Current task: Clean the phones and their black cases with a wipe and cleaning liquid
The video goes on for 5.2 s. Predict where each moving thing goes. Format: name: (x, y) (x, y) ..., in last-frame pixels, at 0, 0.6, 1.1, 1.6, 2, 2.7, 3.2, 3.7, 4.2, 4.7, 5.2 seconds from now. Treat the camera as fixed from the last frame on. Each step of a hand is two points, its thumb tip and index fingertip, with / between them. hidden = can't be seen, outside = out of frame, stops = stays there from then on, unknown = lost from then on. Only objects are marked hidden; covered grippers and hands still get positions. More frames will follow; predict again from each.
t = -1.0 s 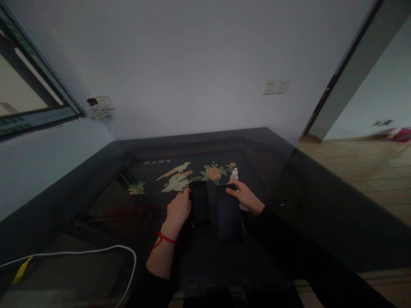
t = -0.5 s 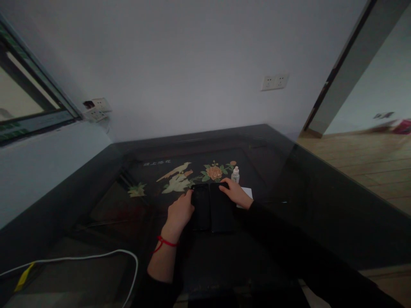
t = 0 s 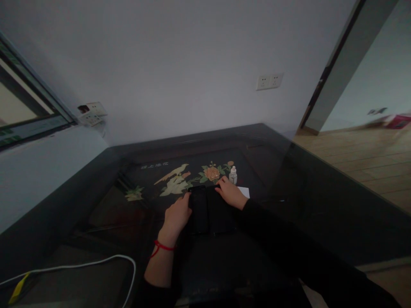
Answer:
plain black phone: (220, 210) (227, 210) (230, 209) stops
white dropper cap: (233, 169) (233, 169) (232, 169) (230, 168) (230, 167) (236, 158) (247, 182) (248, 161) (232, 163) (232, 167) (232, 169)
left hand: (186, 209)/(190, 195) (190, 207)/(191, 189) (235, 180)/(228, 176) (231, 179)/(227, 176) (232, 180)/(227, 176) (232, 180)/(227, 176) (232, 179)/(228, 175) (232, 180)/(228, 175) (232, 180)/(228, 176) (232, 180)/(228, 176) (235, 183)/(228, 171)
right hand: (216, 189)/(216, 185) (221, 184)/(218, 183) (226, 171)/(232, 169) (228, 172)/(226, 168) (229, 170)/(227, 167) (235, 158)/(234, 154) (245, 180)/(245, 181) (247, 159)/(246, 160) (230, 162)/(229, 161) (225, 169)/(229, 169) (242, 176)/(247, 179)

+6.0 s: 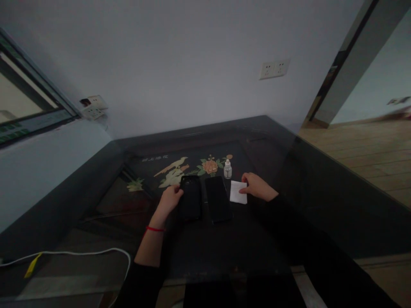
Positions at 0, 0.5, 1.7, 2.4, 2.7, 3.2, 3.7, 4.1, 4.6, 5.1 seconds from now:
dark phone with round camera in black case: (190, 198) (205, 199) (221, 222) (223, 223) (223, 216) (223, 223) (222, 218) (221, 216) (220, 213) (217, 209)
white wipe: (239, 192) (242, 186) (227, 186) (227, 188) (231, 181) (228, 187) (230, 186) (231, 184) (233, 185) (235, 183)
left hand: (182, 190)/(185, 189) (200, 189)/(210, 192) (220, 205)/(222, 196) (220, 206)/(223, 198) (219, 204)/(225, 200) (216, 202)/(235, 208) (216, 201)/(235, 207) (214, 201)/(232, 206) (212, 199)/(229, 204) (207, 198)/(226, 202)
right hand: (241, 191)/(241, 185) (242, 180)/(244, 181) (230, 198)/(229, 197) (231, 194)/(226, 191) (236, 188)/(227, 185) (234, 192)/(222, 189) (235, 191)/(224, 188) (236, 190)/(225, 185) (237, 190)/(228, 187) (238, 188)/(230, 185)

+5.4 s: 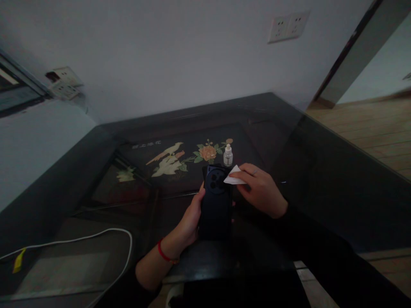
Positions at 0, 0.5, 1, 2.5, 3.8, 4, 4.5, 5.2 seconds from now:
dark phone with round camera in black case: (216, 204) (216, 203) (217, 202) (223, 211) (222, 201) (222, 205) (220, 202) (220, 200)
white wipe: (234, 176) (233, 184) (234, 186) (230, 185) (213, 248) (222, 200) (220, 211) (219, 220)
left hand: (205, 189)/(223, 191) (208, 188)/(214, 181) (207, 186)/(214, 180) (212, 189)/(227, 185) (207, 184)/(217, 174) stops
right hand: (239, 181)/(229, 178) (236, 187)/(227, 187) (236, 187)/(226, 188) (227, 190)/(218, 187) (214, 238)/(207, 237) (221, 208)/(215, 204) (222, 214)/(211, 214) (220, 214)/(213, 214)

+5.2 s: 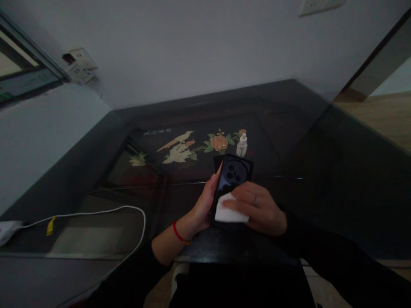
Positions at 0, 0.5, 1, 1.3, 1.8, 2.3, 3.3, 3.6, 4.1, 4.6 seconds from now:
dark phone with round camera in black case: (232, 191) (232, 191) (227, 189) (224, 185) (222, 183) (219, 183) (218, 182) (221, 184) (220, 184) (218, 186)
white wipe: (231, 210) (232, 201) (235, 188) (225, 232) (225, 228) (228, 220) (232, 214) (239, 181) (235, 207) (215, 219)
left hand: (218, 172)/(229, 163) (218, 173)/(229, 164) (214, 170)/(223, 161) (212, 168)/(222, 159) (210, 166)/(222, 158) (207, 165)/(221, 160) (208, 166)/(212, 156) (212, 168)/(213, 156) (208, 166)/(216, 157) (206, 168)/(227, 168)
right hand: (232, 204)/(224, 203) (233, 202)/(225, 200) (234, 191)/(228, 190) (227, 221)/(218, 220) (229, 217)/(219, 219) (229, 214)/(222, 214) (235, 209)/(229, 213) (239, 188)/(233, 190) (237, 205)/(232, 211) (222, 217)/(213, 214)

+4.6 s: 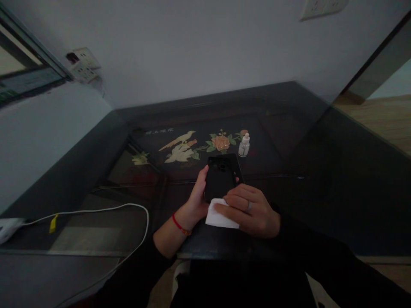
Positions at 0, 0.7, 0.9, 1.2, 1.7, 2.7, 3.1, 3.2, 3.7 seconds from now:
dark phone with round camera in black case: (221, 184) (225, 181) (226, 188) (226, 186) (228, 189) (228, 192) (232, 198) (234, 201) (235, 201)
white wipe: (221, 215) (258, 179) (270, 150) (236, 233) (243, 222) (255, 192) (278, 151) (270, 154) (276, 158)
left hand: (210, 166)/(230, 167) (215, 170)/(233, 175) (223, 174)/(231, 169) (225, 176)/(230, 166) (228, 178)/(233, 168) (229, 176)/(232, 166) (230, 179)/(234, 169) (235, 184)/(241, 177) (236, 183)/(242, 177)
right hand: (228, 213)/(218, 210) (249, 181)/(243, 179) (260, 153)/(257, 155) (241, 227)/(226, 223) (246, 216)/(233, 212) (250, 190)/(243, 188) (267, 152)/(269, 157) (260, 157)/(263, 160) (266, 162)/(267, 165)

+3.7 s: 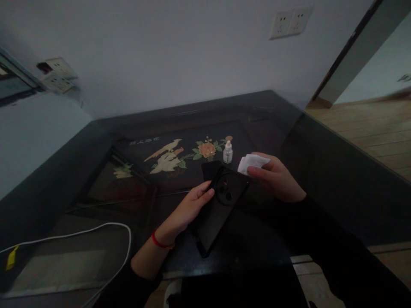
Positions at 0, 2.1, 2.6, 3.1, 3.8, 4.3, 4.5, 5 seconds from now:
dark phone with round camera in black case: (219, 210) hidden (213, 191) (202, 214) (204, 207) (206, 202) (214, 202) (214, 205)
white wipe: (252, 165) (203, 204) (197, 236) (211, 194) (228, 170) (236, 161) (238, 157) (225, 166)
right hand: (244, 169)/(245, 172) (205, 202)/(199, 203) (198, 233)/(191, 233) (210, 197)/(202, 198) (221, 174)/(220, 173) (227, 164)/(228, 166) (230, 158)/(230, 159) (226, 169)/(219, 168)

